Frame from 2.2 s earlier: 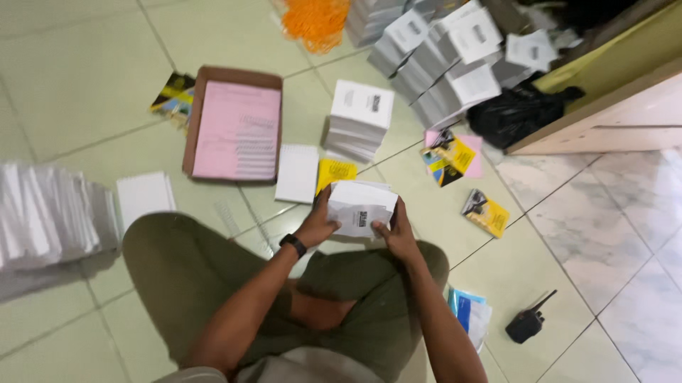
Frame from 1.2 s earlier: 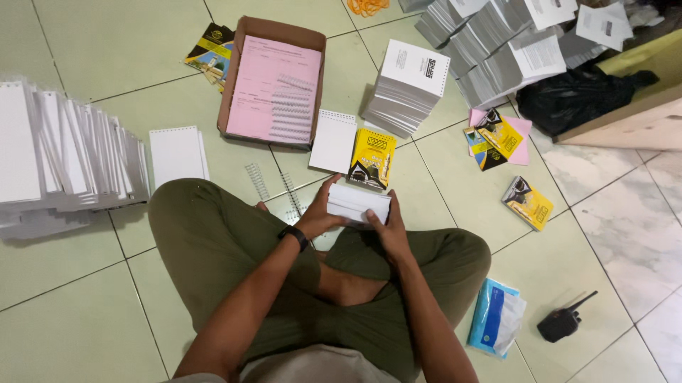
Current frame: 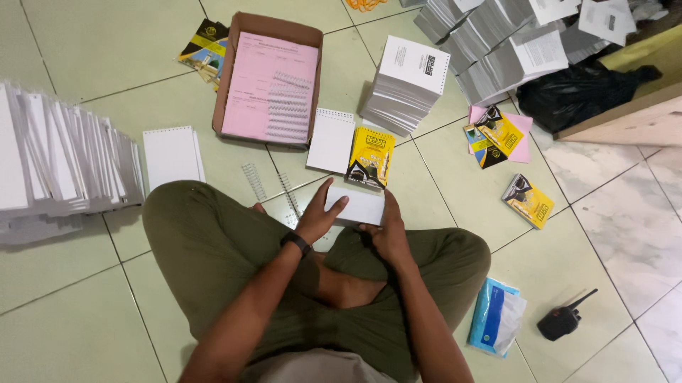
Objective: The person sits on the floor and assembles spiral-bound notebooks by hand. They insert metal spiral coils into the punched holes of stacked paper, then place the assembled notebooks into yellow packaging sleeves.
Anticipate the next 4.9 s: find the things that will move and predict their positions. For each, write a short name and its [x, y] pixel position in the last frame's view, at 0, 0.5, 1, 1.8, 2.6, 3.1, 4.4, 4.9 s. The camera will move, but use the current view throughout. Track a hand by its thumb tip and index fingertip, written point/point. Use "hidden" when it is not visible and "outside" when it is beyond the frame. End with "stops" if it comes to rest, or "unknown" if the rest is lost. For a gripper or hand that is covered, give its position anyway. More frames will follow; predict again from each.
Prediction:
thick stack of white printed pages: [355, 204] [362, 209] [365, 209] [443, 168] [424, 176] stops
stack of yellow notebook covers: [370, 157] [370, 157] [370, 157] [370, 157] [372, 166] [374, 156] [378, 146] [378, 146]
left hand: [345, 196]/[331, 177] [353, 222]/[368, 191] [349, 226]/[374, 187] [456, 164]/[430, 157] [356, 220]/[362, 216] [372, 189]/[381, 182] [419, 187]/[425, 164] [424, 184]/[426, 168]
right hand: [359, 225]/[387, 187] [358, 227]/[389, 189] [371, 239]/[393, 199] [448, 180]/[442, 175] [425, 179]/[423, 185] [427, 178]/[427, 183] [440, 190]/[436, 188] [441, 188]/[436, 187]

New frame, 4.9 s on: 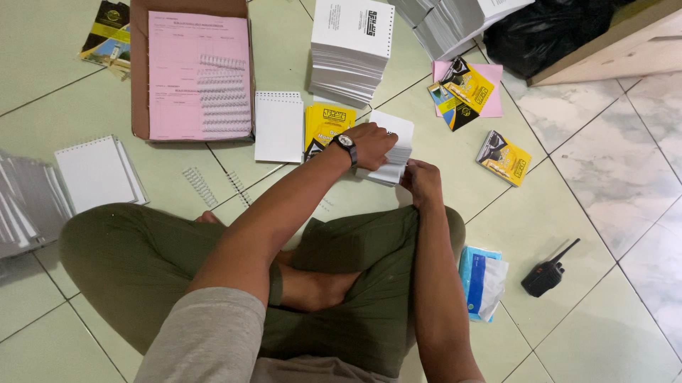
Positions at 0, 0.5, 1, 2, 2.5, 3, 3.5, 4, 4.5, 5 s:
thick stack of white printed pages: [387, 148] [386, 148] [386, 149] [385, 148] [384, 147] [385, 144] [418, 163] [419, 155] stops
smaller stack of white printed pages: hidden hidden hidden hidden hidden hidden [409, 129] [288, 168] [330, 214] [370, 198]
left hand: [386, 162]/[386, 143] [388, 161]/[386, 145] [388, 161]/[390, 145] [390, 160]/[390, 145] [387, 161]/[390, 142] [388, 152]/[396, 141] [398, 152]/[407, 131] [286, 196]/[261, 170] [326, 236]/[335, 227] [366, 226]/[373, 212]
right hand: [408, 161]/[403, 160] [406, 161]/[404, 161] [405, 163]/[404, 164] [407, 161]/[405, 160] [386, 166]/[403, 168] [391, 163]/[399, 169] [423, 167]/[431, 168] [278, 206]/[297, 184] [381, 194]/[337, 209] [388, 181]/[385, 183]

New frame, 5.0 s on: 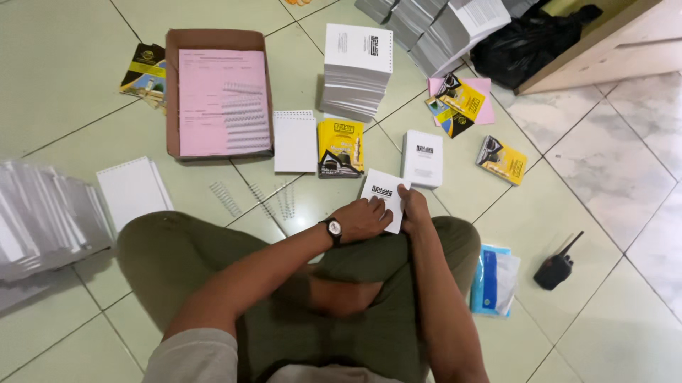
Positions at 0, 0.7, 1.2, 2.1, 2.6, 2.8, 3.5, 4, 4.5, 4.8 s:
smaller stack of white printed pages: [384, 200] [397, 173] [381, 175] [384, 173] [383, 176] [383, 176] [385, 175] [385, 168] [422, 112] [409, 134]
thin set of white punched pages: hidden hidden hidden hidden hidden hidden hidden hidden [383, 197] [331, 217]
left hand: [382, 225]/[388, 210] [348, 178]/[360, 165] [371, 196]/[385, 172] [378, 179]/[381, 176] [381, 178]/[384, 170] [381, 178]/[386, 170] [386, 179]/[387, 167] [392, 182]/[389, 181] [407, 123]/[409, 109] [395, 141]/[400, 126]
right hand: [399, 183]/[395, 187] [415, 150]/[413, 149] [394, 154]/[398, 154] [415, 176]/[393, 182] [399, 188]/[393, 190] [404, 191]/[398, 189] [406, 187]/[399, 188] [394, 194]/[400, 186] [404, 202]/[407, 190] [346, 207]/[340, 194]

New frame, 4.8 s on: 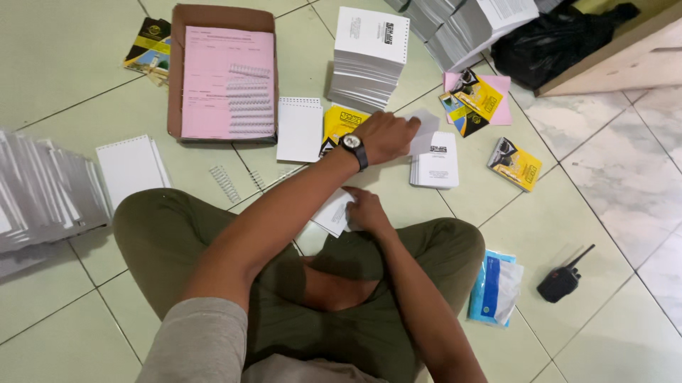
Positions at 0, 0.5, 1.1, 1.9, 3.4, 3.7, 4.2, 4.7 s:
smaller stack of white printed pages: [420, 133] [392, 155] [387, 165] [390, 169] stops
left hand: [405, 139]/[412, 124] [391, 174]/[401, 164] [387, 177]/[385, 168] [397, 169]/[390, 164] [395, 174]/[390, 168] stops
right hand: [350, 203]/[344, 189] [437, 162]/[405, 155] [421, 180]/[400, 180] [421, 185]/[402, 182] [420, 185]/[401, 181] [420, 185]/[401, 182] [420, 185]/[401, 182] [414, 186]/[400, 183]

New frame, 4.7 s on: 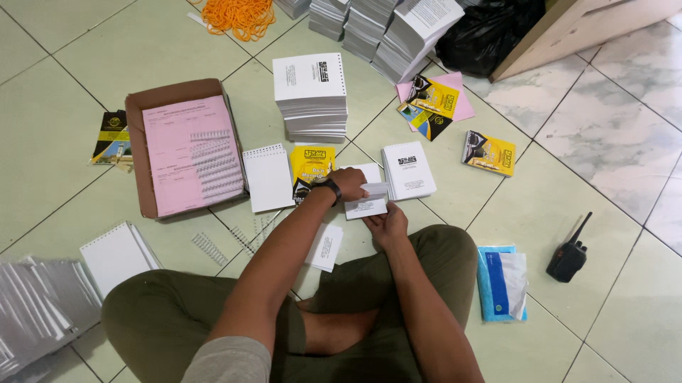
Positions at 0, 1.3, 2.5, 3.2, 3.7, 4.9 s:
smaller stack of white printed pages: [362, 191] [347, 162] [356, 185] [361, 188] [366, 190] hidden
left hand: [370, 196]/[364, 189] [333, 166]/[335, 160] [348, 193]/[333, 164] [342, 201]/[343, 181] [349, 196]/[345, 180] [337, 237]/[332, 221]
right hand: [392, 199]/[378, 200] [316, 253]/[308, 265] [358, 201]/[366, 189] [361, 198]/[395, 174] [380, 200]/[380, 188] [352, 199]/[364, 193]

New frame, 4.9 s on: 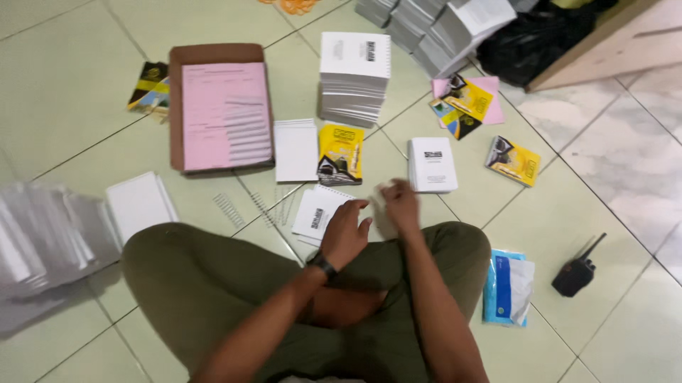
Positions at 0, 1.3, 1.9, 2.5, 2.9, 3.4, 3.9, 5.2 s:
thick stack of white printed pages: [433, 164] [396, 163] stops
left hand: [368, 219]/[366, 202] [404, 180]/[403, 168] [396, 175]/[398, 167] [402, 169]/[400, 157] stops
right hand: [383, 186]/[394, 182] [406, 172]/[418, 162] [441, 159]/[414, 173] [427, 156]/[408, 170] [426, 159]/[410, 172] [426, 160]/[409, 173] [425, 160]/[410, 173] [419, 171]/[413, 168]

